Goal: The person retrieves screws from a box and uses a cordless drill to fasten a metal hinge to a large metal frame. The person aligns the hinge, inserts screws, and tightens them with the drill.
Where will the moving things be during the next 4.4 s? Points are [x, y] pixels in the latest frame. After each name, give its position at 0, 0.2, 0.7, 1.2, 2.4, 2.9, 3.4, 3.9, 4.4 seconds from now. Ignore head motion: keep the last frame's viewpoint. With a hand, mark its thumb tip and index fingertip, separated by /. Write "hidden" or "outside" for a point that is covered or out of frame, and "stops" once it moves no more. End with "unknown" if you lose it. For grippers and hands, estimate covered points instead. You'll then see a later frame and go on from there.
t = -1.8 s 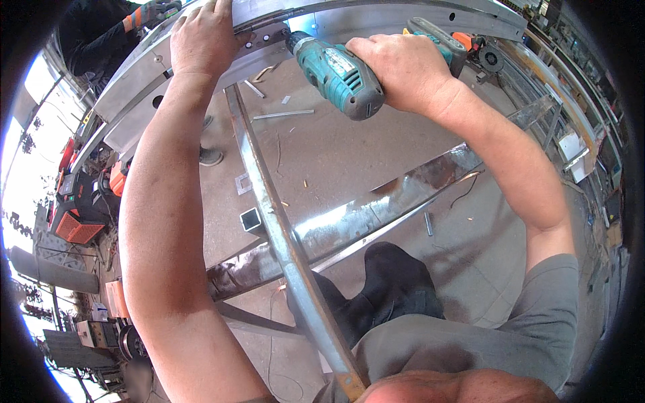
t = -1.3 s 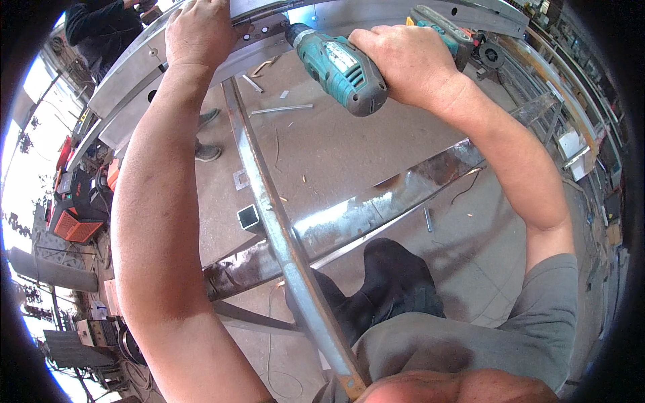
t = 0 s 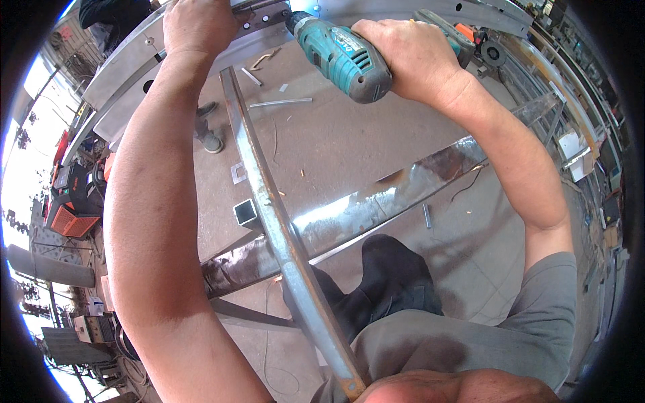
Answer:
teal cordless drill: [345, 58] [345, 57] [344, 59] [344, 56] [341, 59] [347, 48] [348, 50] [352, 44] [351, 44]
right hand: [371, 53]/[367, 41] [369, 56]/[366, 42] [373, 55]/[360, 33] [365, 56]/[365, 43] [360, 59]/[346, 21] [366, 67]/[366, 46] [366, 67]/[365, 45] [352, 69]/[354, 23] [367, 64]/[359, 42]

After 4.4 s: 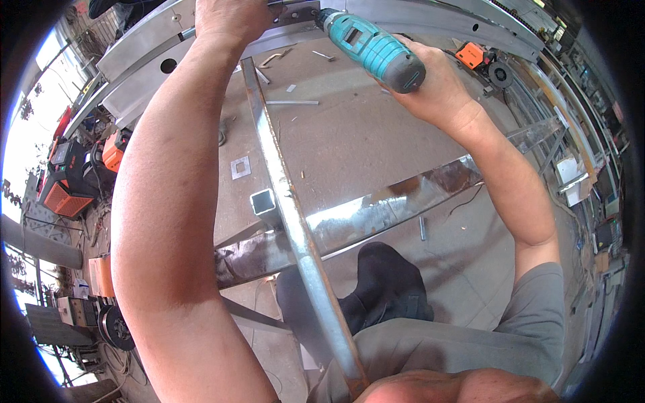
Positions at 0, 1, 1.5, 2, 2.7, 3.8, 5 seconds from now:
teal cordless drill: [375, 50] [379, 48] [380, 47] [379, 50] [379, 47] [381, 43] [383, 34]
right hand: [388, 72]/[383, 50] [382, 72]/[383, 53] [383, 70]/[385, 53] [390, 73]/[387, 50] [396, 64]/[392, 41] [399, 60]/[392, 38] [392, 57]/[390, 36]

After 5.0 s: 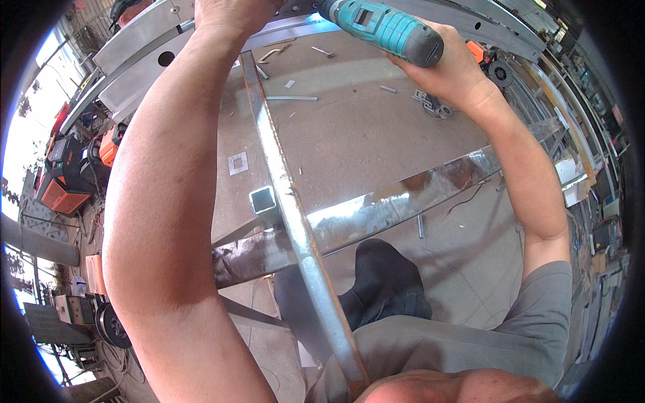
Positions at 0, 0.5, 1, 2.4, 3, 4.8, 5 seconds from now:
teal cordless drill: [387, 30] [384, 34] [381, 37] [357, 118] [354, 124] [351, 129] [351, 130]
left hand: outside outside outside [263, 1]/outside [253, 0]/outside outside [202, 2]/outside
right hand: [396, 54]/[394, 32] [394, 55]/[394, 35] [398, 54]/[396, 37] [381, 124]/[371, 110] [379, 129]/[369, 119] [379, 139]/[372, 131] [380, 138]/[373, 133]

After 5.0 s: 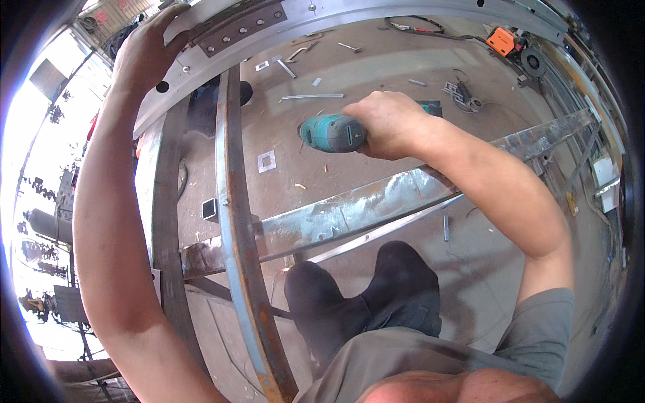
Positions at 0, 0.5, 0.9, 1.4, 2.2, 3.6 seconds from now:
teal cordless drill: [334, 133] [332, 135] [331, 135] [331, 134] [337, 131] [333, 157]
left hand: [182, 33]/[180, 5] [186, 26]/[184, 9] [188, 23]/[184, 14] [186, 18]/[179, 10] [105, 49]/[106, 43] outside
right hand: [364, 139]/[359, 134] [363, 143]/[356, 132] [363, 145]/[355, 134] [361, 143]/[355, 133] [363, 145]/[356, 134] [360, 167]/[352, 151]

